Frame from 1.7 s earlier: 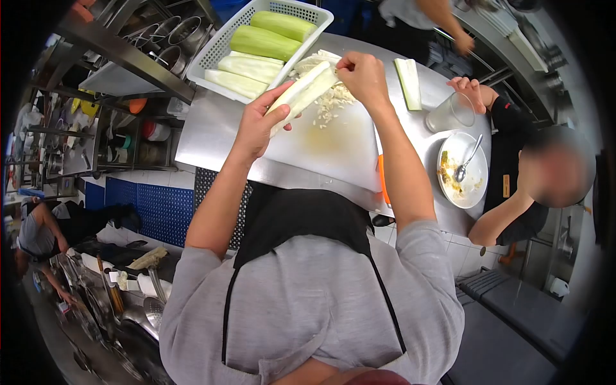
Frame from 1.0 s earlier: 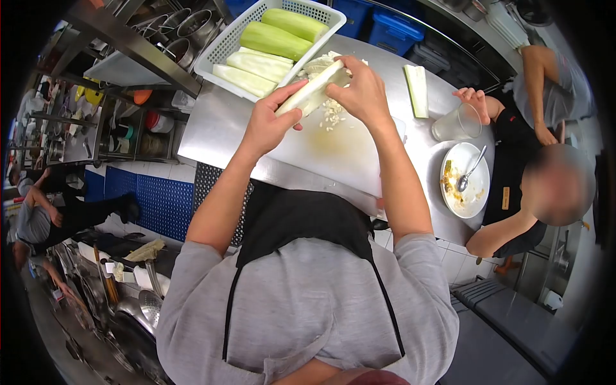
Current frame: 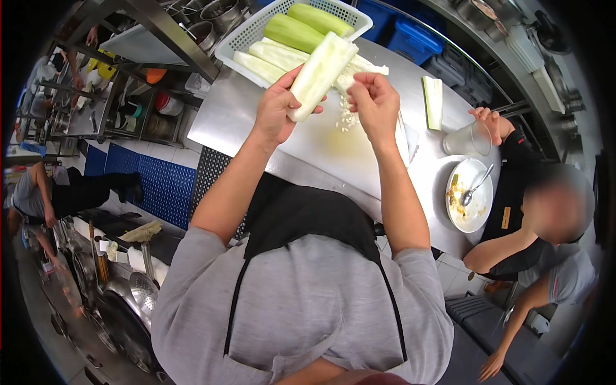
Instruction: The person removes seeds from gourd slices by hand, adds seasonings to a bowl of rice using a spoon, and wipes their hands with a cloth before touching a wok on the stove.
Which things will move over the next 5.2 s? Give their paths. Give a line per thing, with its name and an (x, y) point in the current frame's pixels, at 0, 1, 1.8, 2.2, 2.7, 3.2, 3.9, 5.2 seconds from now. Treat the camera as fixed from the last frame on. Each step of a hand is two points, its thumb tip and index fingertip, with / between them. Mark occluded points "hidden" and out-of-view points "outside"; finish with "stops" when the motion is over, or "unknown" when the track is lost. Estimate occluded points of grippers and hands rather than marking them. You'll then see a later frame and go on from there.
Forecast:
pale gourd slice: (321, 75) (324, 100) (331, 106) (323, 110) (323, 111) (327, 103) (260, 33) (265, 45)
pale gourd slice: (433, 102) (433, 102) (433, 102) (433, 102) (433, 102) (433, 102) (438, 101) (353, 101)
left hand: (299, 101)/(311, 68) (299, 113)/(317, 90) (307, 116)/(325, 95) (306, 110)/(326, 94) (310, 113)/(329, 94) (293, 103)/(320, 89) (255, 43)/(257, 33) (347, 83)/(367, 98)
right hand: (350, 83)/(354, 82) (379, 64)/(374, 68) (381, 89)/(376, 84) (351, 90)/(343, 81) (352, 90)/(348, 84) (377, 86)/(374, 80) (411, 87)/(415, 83) (364, 66)/(365, 65)

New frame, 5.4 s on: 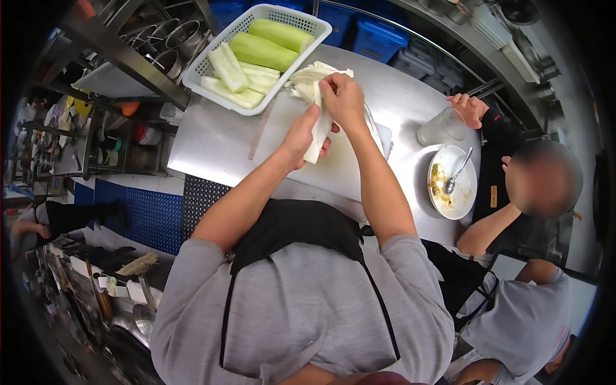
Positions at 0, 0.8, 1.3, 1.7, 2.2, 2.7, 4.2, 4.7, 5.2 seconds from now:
pale gourd slice: (320, 122) (312, 131) (303, 121) (306, 121) (310, 126) (303, 122) (308, 111) (317, 113) (313, 114)
left hand: (315, 104)/(333, 112) (307, 109)/(327, 118) (300, 102)/(315, 98) (299, 99)/(316, 109) (305, 97)/(323, 110) (296, 94)/(317, 106) (307, 97)/(319, 101) (315, 102)/(325, 107) (320, 112)/(317, 92)
right hand: (323, 82)/(325, 83) (317, 100)/(318, 102) (309, 105)/(311, 107) (311, 96)/(315, 97) (310, 92)/(313, 90) (303, 114)/(301, 113) (317, 103)/(318, 104) (331, 86)/(333, 85) (326, 92)/(330, 85)

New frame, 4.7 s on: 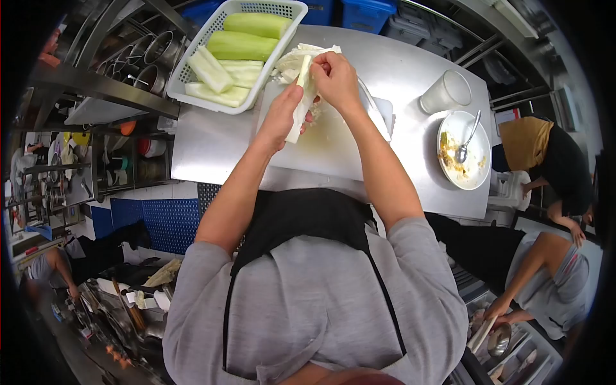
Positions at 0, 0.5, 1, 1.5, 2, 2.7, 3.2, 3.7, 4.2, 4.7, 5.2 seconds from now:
pale gourd slice: (302, 99) (298, 101) (301, 110) (294, 105) (296, 95) (306, 84) (299, 71) (303, 93) (302, 89) (295, 95) (293, 98)
left hand: (300, 87)/(313, 90) (307, 97)/(302, 76) (303, 87)/(307, 77) (298, 82)/(305, 74) (299, 95)/(307, 80) (297, 85)/(306, 74) (295, 82)/(299, 61) (312, 77)/(318, 68) (308, 68)/(318, 69) (294, 71)/(308, 70) (300, 98)/(310, 77)
right hand: (315, 67)/(317, 66) (311, 75)/(314, 66) (311, 79)/(312, 80) (305, 82)/(307, 84) (310, 82)/(315, 75) (303, 93)/(305, 92) (321, 79)/(326, 73) (318, 64)/(325, 64) (316, 64)/(319, 69) (303, 77)/(308, 77) (311, 75)/(315, 63)

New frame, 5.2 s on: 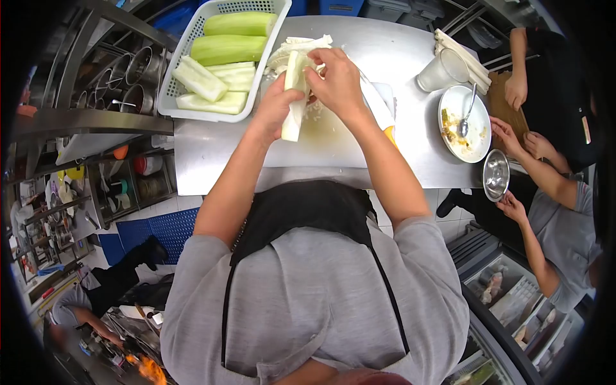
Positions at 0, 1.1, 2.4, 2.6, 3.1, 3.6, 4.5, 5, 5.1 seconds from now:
pale gourd slice: (295, 96) (288, 66) (296, 64) (294, 68) (296, 77) (303, 89) (191, 74) (222, 76) (228, 74)
left hand: (302, 96)/(308, 72) (285, 50)/(296, 35) (288, 44)/(297, 39) (287, 47)/(296, 42) (287, 55)/(296, 48) (303, 84)/(305, 72) (171, 75)/(174, 74) (199, 71)/(205, 68) (208, 72)/(213, 68)
right hand: (311, 71)/(311, 58) (310, 92)/(309, 89) (289, 114)/(303, 100) (292, 114)/(306, 109) (310, 95)/(313, 93) (323, 59)/(319, 68) (326, 111)/(321, 112) (254, 85)/(265, 76) (257, 86)/(264, 82)

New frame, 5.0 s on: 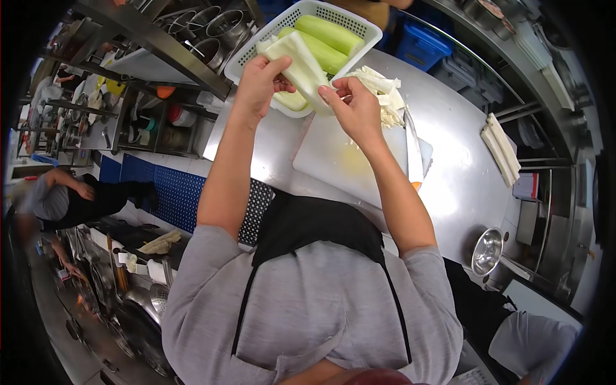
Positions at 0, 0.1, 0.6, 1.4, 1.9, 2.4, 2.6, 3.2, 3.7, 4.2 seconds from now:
pale gourd slice: (302, 71) (307, 72) (288, 72) (263, 72) stops
orange-handled knife: (415, 166) (415, 166) (415, 166) (415, 166) (415, 166) (419, 160) (429, 146) (403, 111) (412, 116) (348, 159)
left hand: (288, 57)/(292, 57) (296, 62)/(300, 61) (274, 56)/(276, 59) (320, 89)/(330, 75) (358, 150)/(365, 141) (336, 152)/(347, 138) (323, 155)/(332, 142) (311, 146)/(315, 132) (303, 138)/(311, 126) (294, 151)/(294, 135)
right hand: (326, 93)/(337, 90) (327, 96)/(334, 95) (361, 122)/(360, 119) (384, 145)/(379, 143) (398, 168)/(394, 160) (416, 187)/(419, 173) (429, 175)/(432, 159) (413, 113)/(404, 105) (431, 138)/(427, 128) (379, 169)/(375, 168)

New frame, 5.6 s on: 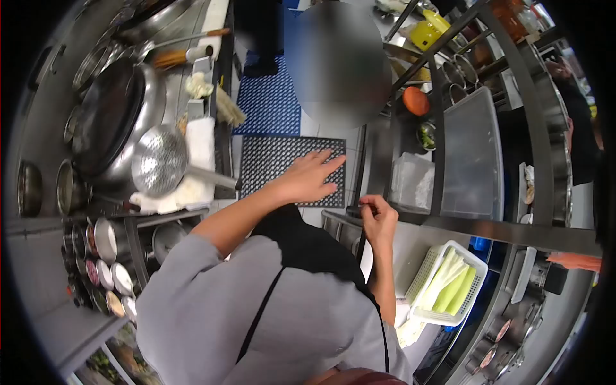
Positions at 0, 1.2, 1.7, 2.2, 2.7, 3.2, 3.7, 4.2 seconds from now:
metal vegetable peeler: hidden (367, 11) (387, 27) (430, 165) (450, 301) (475, 267) hidden hidden
left hand: (334, 186)/(342, 156) (305, 86)/(305, 79) (355, 50)/(360, 52) (419, 108)/(425, 122) (423, 122)/(424, 133) (397, 102)/(398, 108) (341, 75)/(342, 68) (264, 74)/(256, 77)
right hand: (367, 204)/(365, 200) (355, 22)/(363, 25) (386, 48)/(378, 46) (396, 171)/(398, 163) (436, 295)/(426, 299) (440, 195)/(440, 191) (369, 80)/(367, 72) (319, 59)/(316, 60)

